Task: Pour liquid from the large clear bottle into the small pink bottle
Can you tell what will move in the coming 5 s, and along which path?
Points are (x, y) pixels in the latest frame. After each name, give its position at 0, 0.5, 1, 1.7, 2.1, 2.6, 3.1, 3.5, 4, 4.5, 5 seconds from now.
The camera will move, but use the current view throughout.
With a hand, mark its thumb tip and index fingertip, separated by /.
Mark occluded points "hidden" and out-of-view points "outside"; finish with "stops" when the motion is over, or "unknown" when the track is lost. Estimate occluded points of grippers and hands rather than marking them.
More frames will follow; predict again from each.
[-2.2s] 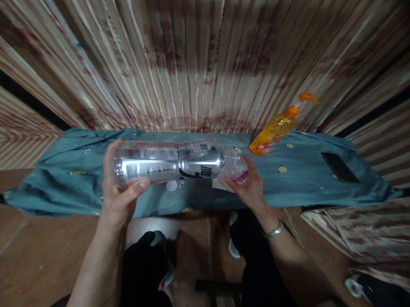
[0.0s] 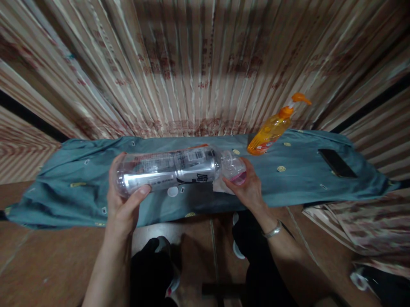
left hand: (150, 186)/(123, 154) (151, 187)/(124, 155) (151, 193)/(119, 156) (148, 194)/(119, 156) (150, 194)/(117, 156) (151, 197)/(117, 158) (152, 198)/(118, 158) (154, 198)/(119, 158) stops

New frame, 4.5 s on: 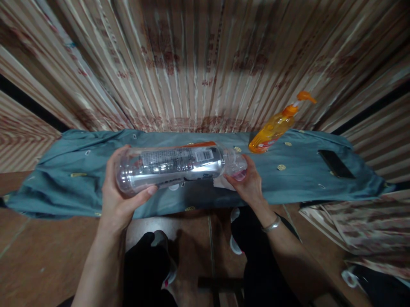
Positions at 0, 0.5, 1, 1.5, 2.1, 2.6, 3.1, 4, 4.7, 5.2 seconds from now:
left hand: (158, 187)/(128, 148) (159, 189)/(129, 148) (159, 188)/(128, 148) (159, 189)/(126, 147) (158, 190)/(127, 148) (159, 189)/(129, 149) (162, 189)/(131, 149) (165, 189)/(130, 145) stops

